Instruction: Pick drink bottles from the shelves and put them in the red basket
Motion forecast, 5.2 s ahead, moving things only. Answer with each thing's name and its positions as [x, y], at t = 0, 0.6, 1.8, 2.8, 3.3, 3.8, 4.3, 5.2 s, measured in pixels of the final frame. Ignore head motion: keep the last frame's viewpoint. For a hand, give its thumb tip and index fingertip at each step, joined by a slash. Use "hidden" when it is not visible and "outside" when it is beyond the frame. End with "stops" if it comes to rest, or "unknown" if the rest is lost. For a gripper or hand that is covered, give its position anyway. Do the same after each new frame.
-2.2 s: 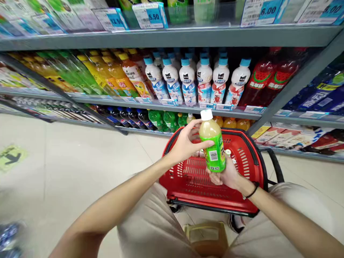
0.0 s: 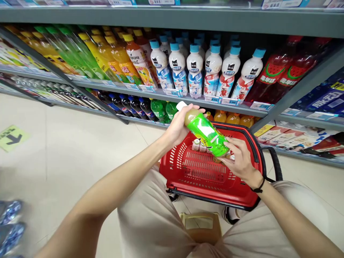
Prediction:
green-label drink bottle with white cap: [205, 132] [202, 141] [202, 142] [207, 130] [210, 129] [206, 128] [205, 131] [201, 132]
left hand: [195, 104]/[198, 108] [203, 115]/[203, 120] [203, 117]/[203, 121] [191, 104]/[196, 105] [195, 105]/[202, 104] [195, 104]/[200, 103] [196, 106]/[203, 104] [196, 107]/[198, 106]
right hand: [218, 156]/[222, 144] [213, 162]/[210, 153] [212, 162]/[210, 154] [223, 148]/[217, 140] [229, 139]/[211, 144] [214, 151]/[213, 145] [223, 146]/[212, 151] [216, 148]/[212, 150]

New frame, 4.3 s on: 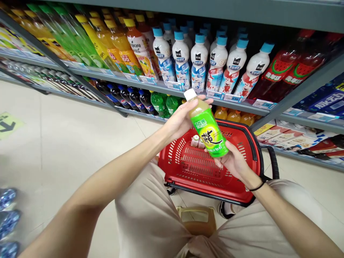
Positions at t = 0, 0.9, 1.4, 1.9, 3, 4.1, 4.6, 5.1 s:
left hand: [200, 99]/[206, 98] [199, 100]/[201, 100] [203, 105]/[203, 103] [198, 97]/[200, 102] [191, 100]/[191, 104] [188, 97]/[193, 105] [193, 95]/[203, 103] [197, 96]/[203, 102]
right hand: [223, 141]/[212, 147] [217, 144]/[212, 146] [223, 138]/[207, 152] [224, 139]/[208, 148] [211, 153]/[204, 150] [210, 153]/[225, 139] [229, 138]/[213, 144] [229, 136]/[213, 148]

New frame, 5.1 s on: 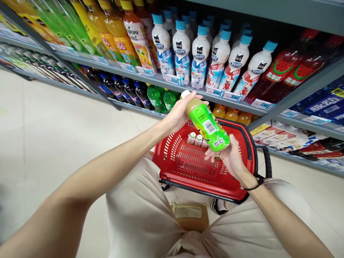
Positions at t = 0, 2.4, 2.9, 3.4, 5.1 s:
green-label drink bottle with white cap: [206, 123] [250, 161] stops
large orange juice bottle: [219, 111] [219, 111] [219, 111] [219, 111] [217, 118]
red shopping basket: [204, 158] [204, 158] [204, 158] [204, 158] [197, 175]
right hand: [228, 134]/[210, 146] [206, 165]/[206, 167] [208, 162]/[208, 164] [216, 203]/[213, 191] [202, 237]/[205, 214]

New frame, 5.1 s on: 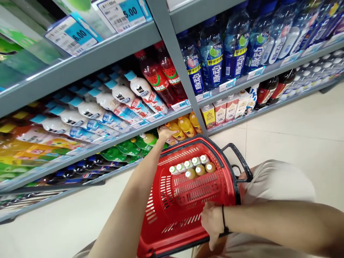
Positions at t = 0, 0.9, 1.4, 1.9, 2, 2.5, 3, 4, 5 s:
large orange juice bottle: [175, 131] [79, 163] [150, 211] [131, 201] [135, 197] [128, 199] [131, 194] [124, 198] [127, 194]
left hand: [178, 132]/[169, 131] [93, 159]/[71, 133] [141, 171]/[154, 169] [103, 176]/[129, 159] [94, 177]/[130, 160] [72, 183]/[119, 169] [82, 182]/[120, 166] [97, 181]/[114, 167] [95, 180]/[117, 163]
right hand: [213, 255]/[210, 227] [175, 207]/[180, 215] [175, 193]/[173, 202] [178, 193]/[178, 187] [180, 195]/[184, 175] [181, 194]/[179, 171] [179, 191]/[183, 168] [176, 185]/[177, 197] [175, 188]/[175, 181]

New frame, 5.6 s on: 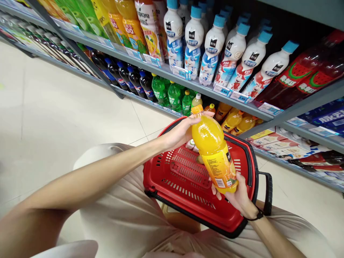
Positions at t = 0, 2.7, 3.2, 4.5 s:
large orange juice bottle: [214, 150] [215, 170] [213, 178] [212, 185]
left hand: [204, 117]/[216, 117] [222, 165]/[221, 136] [222, 176]/[217, 148] [223, 181]/[214, 149]
right hand: [235, 171]/[214, 175] [219, 178]/[199, 193] [211, 182]/[197, 204] [213, 201]/[198, 217]

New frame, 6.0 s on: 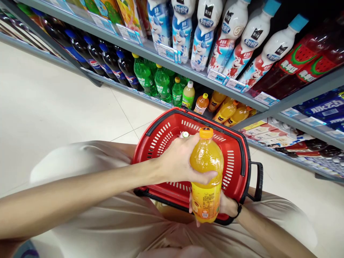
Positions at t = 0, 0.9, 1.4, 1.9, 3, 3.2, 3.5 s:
large orange juice bottle: [206, 176] [210, 151] [208, 152] [208, 152] [207, 151] [207, 152] [200, 145]
left hand: [215, 174]/[209, 145] [206, 118]/[199, 120] [208, 120]/[200, 121] [208, 120]/[201, 123] [212, 125]/[207, 123] [210, 124]/[206, 122] [203, 100]/[201, 109]
right hand: [206, 177]/[193, 199] [232, 164]/[204, 182] [230, 163]/[205, 184] [230, 165]/[202, 182] [225, 166]/[201, 176] [224, 165]/[204, 170] [216, 174]/[207, 162]

